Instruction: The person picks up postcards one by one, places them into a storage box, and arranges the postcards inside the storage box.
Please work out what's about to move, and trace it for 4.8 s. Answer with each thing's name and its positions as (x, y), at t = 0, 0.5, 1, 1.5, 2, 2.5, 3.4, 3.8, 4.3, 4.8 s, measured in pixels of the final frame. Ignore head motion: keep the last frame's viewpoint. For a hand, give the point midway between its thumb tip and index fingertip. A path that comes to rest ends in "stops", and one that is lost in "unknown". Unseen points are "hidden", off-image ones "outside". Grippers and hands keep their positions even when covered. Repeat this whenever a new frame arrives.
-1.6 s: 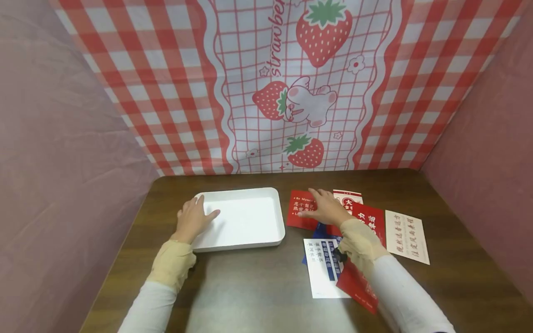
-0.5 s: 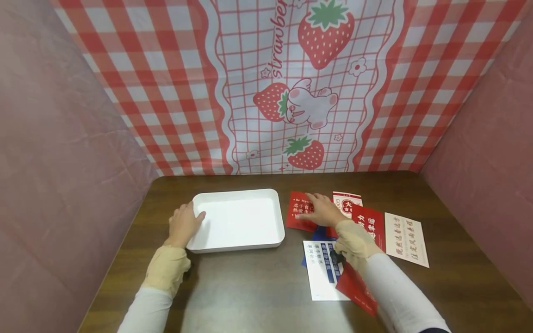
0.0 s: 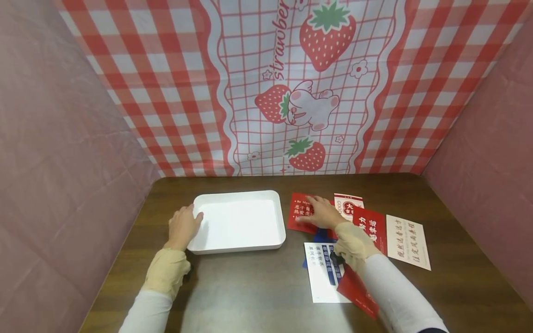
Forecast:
right hand: (306, 206) (305, 207) (305, 206) (306, 205) (306, 206) (308, 206) (314, 204) (315, 199) (320, 193) (323, 189)

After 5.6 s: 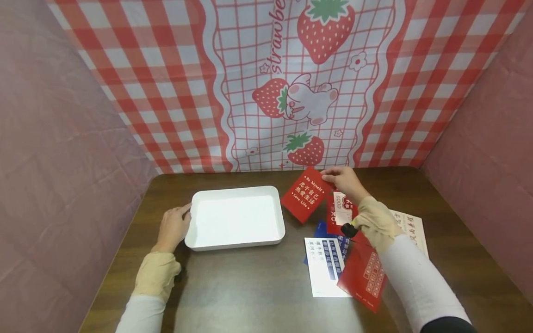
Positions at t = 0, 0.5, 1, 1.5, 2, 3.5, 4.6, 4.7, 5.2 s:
red "Be Myself, Love Life" postcard: (306, 194) (297, 189) (287, 192) (277, 195) (269, 199) (255, 210) (248, 222) (247, 222) (245, 227)
right hand: (325, 175) (320, 173) (312, 178) (302, 184) (295, 189) (279, 201) (273, 213) stops

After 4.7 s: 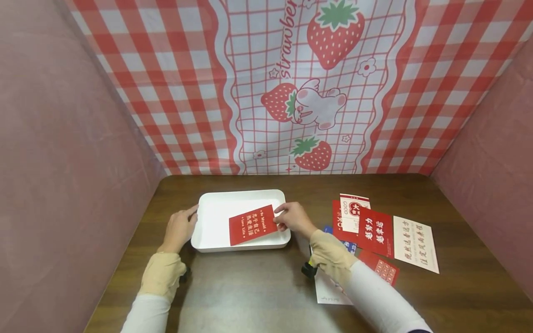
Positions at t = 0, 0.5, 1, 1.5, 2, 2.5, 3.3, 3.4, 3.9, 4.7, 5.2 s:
right hand: (279, 217) (277, 218) (275, 218) (284, 213) (295, 211) (312, 209) (328, 207) (329, 206) (339, 205) (350, 206) (350, 205)

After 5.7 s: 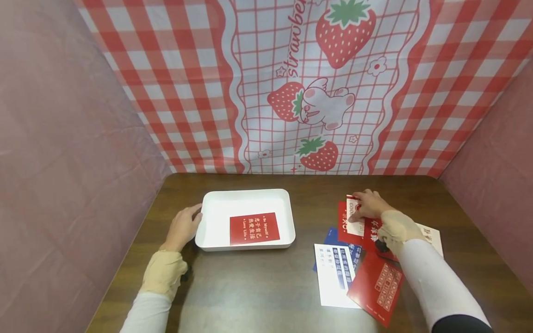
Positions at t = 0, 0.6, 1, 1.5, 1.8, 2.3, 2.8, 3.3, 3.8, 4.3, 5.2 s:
cream "Good Luck" postcard: (359, 215) (361, 216) (362, 215) (363, 212) (359, 210) (353, 209) (347, 207) (342, 201) (341, 197) (338, 194) (323, 193)
red "Good Luck" postcard: (343, 222) (343, 222) (343, 222) (343, 222) (343, 220) (337, 225) (326, 223) (319, 215) (315, 210) (325, 212) (325, 212)
right hand: (354, 206) (357, 203) (359, 200) (361, 194) (360, 190) (361, 187) (362, 185) (362, 182) (362, 182) (359, 180) (348, 178)

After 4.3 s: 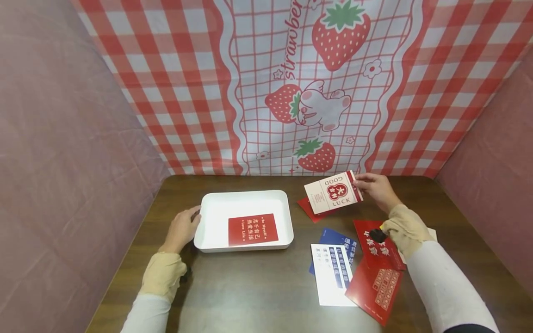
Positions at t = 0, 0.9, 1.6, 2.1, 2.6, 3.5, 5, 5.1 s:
cream "Good Luck" postcard: (333, 192) (320, 190) (309, 191) (296, 200) (284, 204) (263, 215) (251, 230) (251, 230)
right hand: (355, 180) (345, 178) (335, 182) (321, 190) (309, 194) (286, 203) (290, 203) (292, 202)

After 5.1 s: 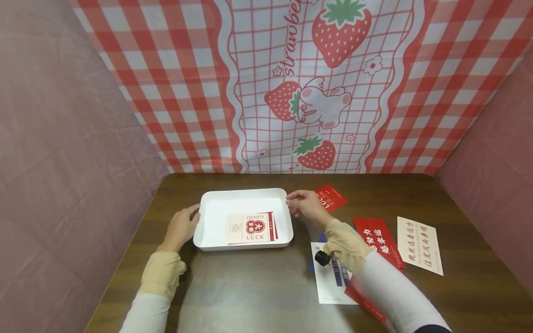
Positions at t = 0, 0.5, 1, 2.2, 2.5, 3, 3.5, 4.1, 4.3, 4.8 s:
red "Good Luck" postcard: (326, 199) (326, 199) (326, 199) (317, 202) (317, 201) (318, 202) (315, 200) (316, 202) (318, 202) (321, 204)
right hand: (291, 200) (303, 196) (313, 194) (322, 197) (327, 197) (329, 198) (329, 199) (334, 202) (335, 203) (341, 201)

